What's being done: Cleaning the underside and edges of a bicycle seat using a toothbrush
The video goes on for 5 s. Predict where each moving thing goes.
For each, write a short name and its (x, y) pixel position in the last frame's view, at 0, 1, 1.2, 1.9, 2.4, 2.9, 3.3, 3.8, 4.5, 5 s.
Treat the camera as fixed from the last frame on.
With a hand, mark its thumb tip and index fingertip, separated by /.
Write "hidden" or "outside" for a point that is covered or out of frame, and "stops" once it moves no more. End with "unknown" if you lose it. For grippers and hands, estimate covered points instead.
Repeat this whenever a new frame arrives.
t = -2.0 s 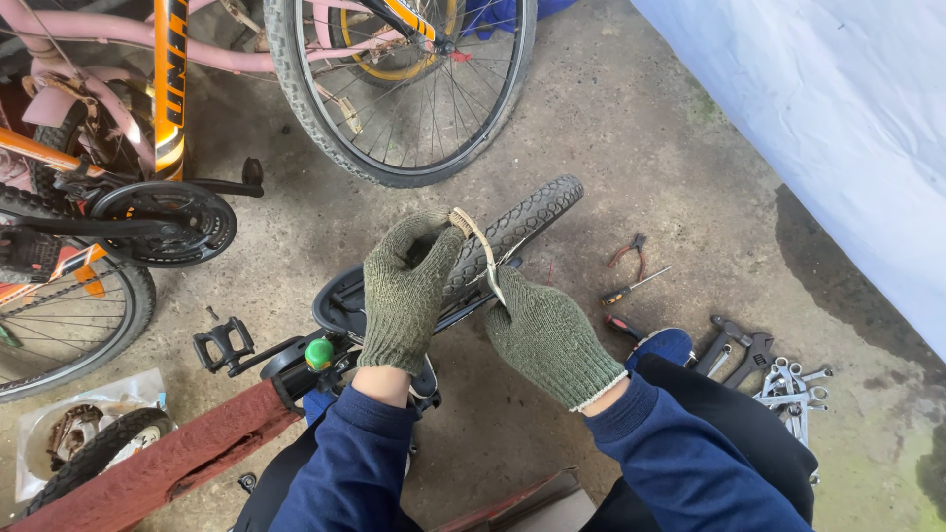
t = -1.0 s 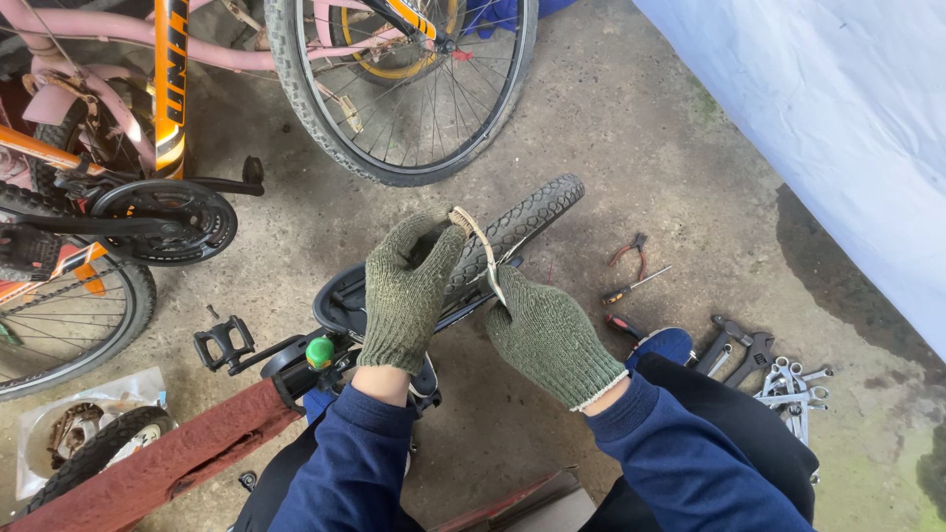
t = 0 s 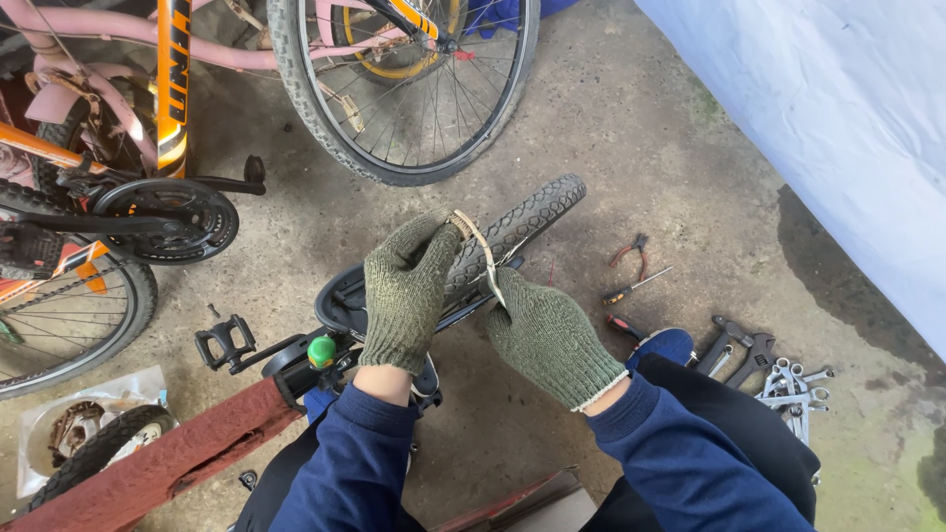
left hand: (456, 233)/(449, 215) (453, 235)/(446, 214) (447, 232)/(439, 208) (451, 226)/(446, 206) (447, 221)/(442, 214) (438, 222)/(436, 216) (439, 224)/(434, 219) (434, 220)/(428, 214) (433, 224)/(429, 208) (423, 221)/(417, 206)

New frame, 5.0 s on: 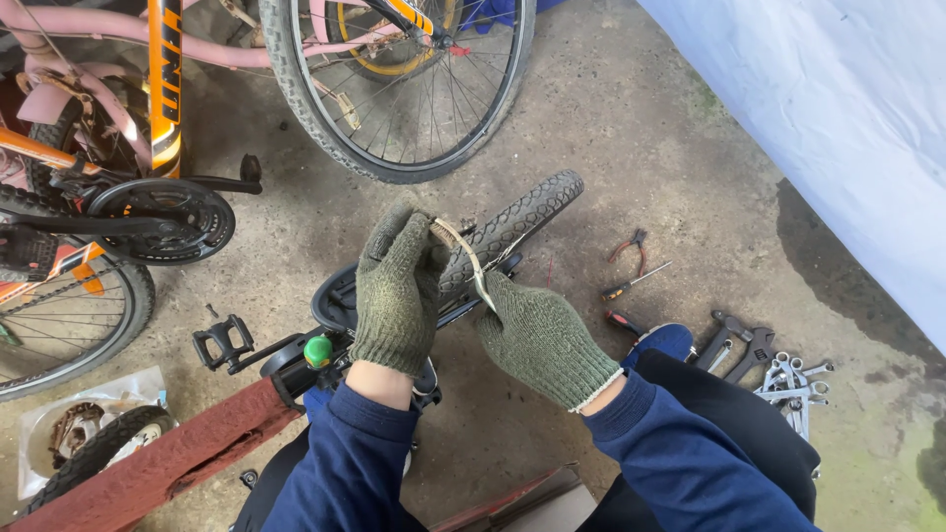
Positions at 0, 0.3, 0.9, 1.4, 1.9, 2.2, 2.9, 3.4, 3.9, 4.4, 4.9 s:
cream toothbrush: (471, 256) (471, 256) (478, 256) (486, 250) stops
left hand: (419, 221)/(413, 206) (420, 221)/(412, 206) (428, 223)/(427, 212) (440, 228)/(443, 221) (452, 222)/(456, 227) (458, 224)/(461, 232) (454, 227)/(461, 235) (463, 231)/(465, 234) (462, 229)/(464, 232) (456, 228)/(460, 233) (453, 224)/(457, 228)

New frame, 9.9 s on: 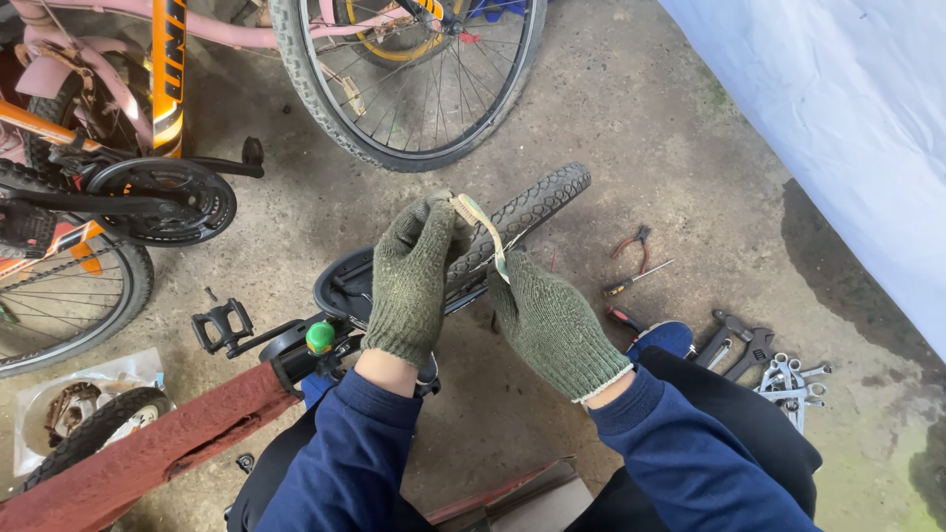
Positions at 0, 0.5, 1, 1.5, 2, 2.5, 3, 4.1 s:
left hand: (450, 206)/(461, 219) (442, 205)/(453, 218) (472, 210)/(482, 227) (461, 210)/(471, 224) (465, 212)/(474, 229) (484, 218)/(490, 233) (454, 210)/(466, 222) (473, 215)/(482, 233)

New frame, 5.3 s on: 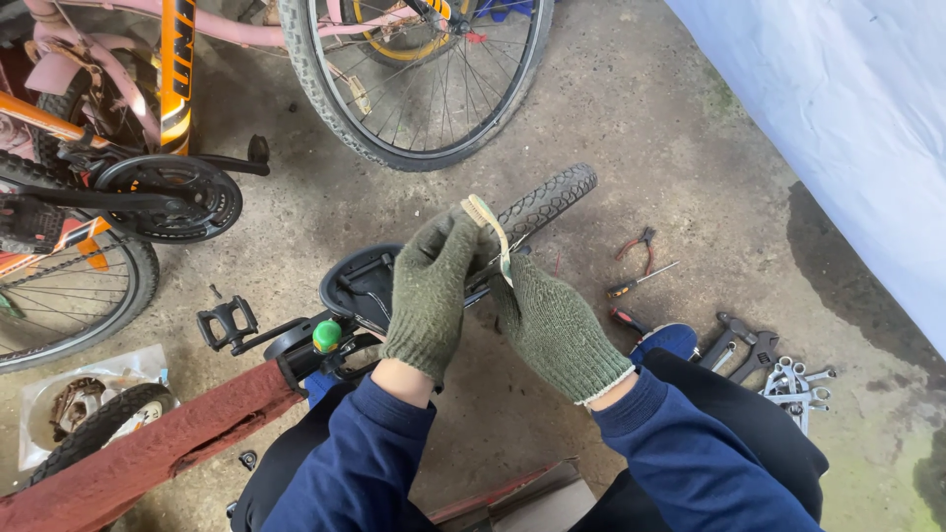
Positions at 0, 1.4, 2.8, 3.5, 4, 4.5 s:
left hand: (465, 214)/(476, 230) (457, 207)/(451, 220) (470, 214)/(464, 201) (474, 212)/(477, 208) (472, 212)/(478, 208) (476, 214)/(480, 225)

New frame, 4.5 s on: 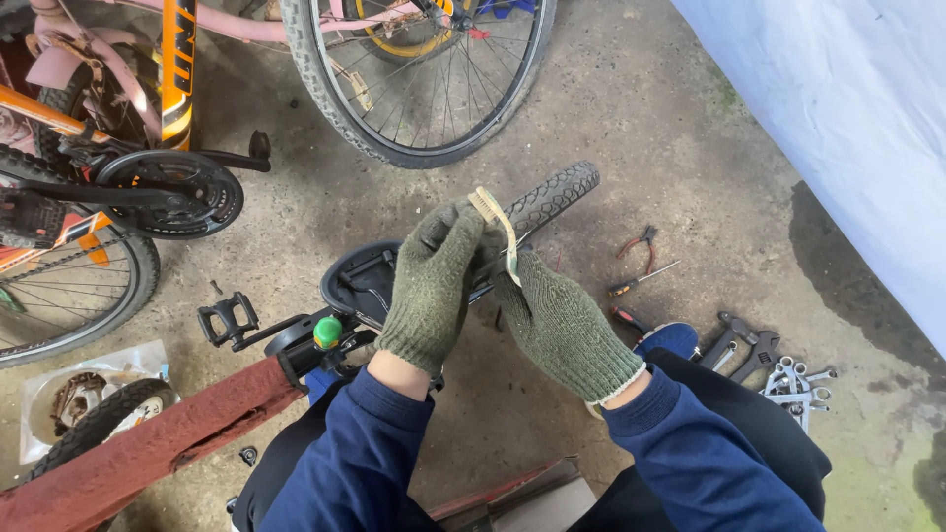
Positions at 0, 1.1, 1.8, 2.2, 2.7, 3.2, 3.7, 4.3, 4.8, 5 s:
left hand: (479, 214)/(483, 225) (457, 207)/(468, 225) (485, 216)/(488, 239) (484, 219)/(490, 237) (489, 216)/(495, 236) (479, 211)/(486, 230) (475, 210)/(484, 232) (471, 211)/(482, 233) (479, 214)/(488, 237) (458, 207)/(466, 229)

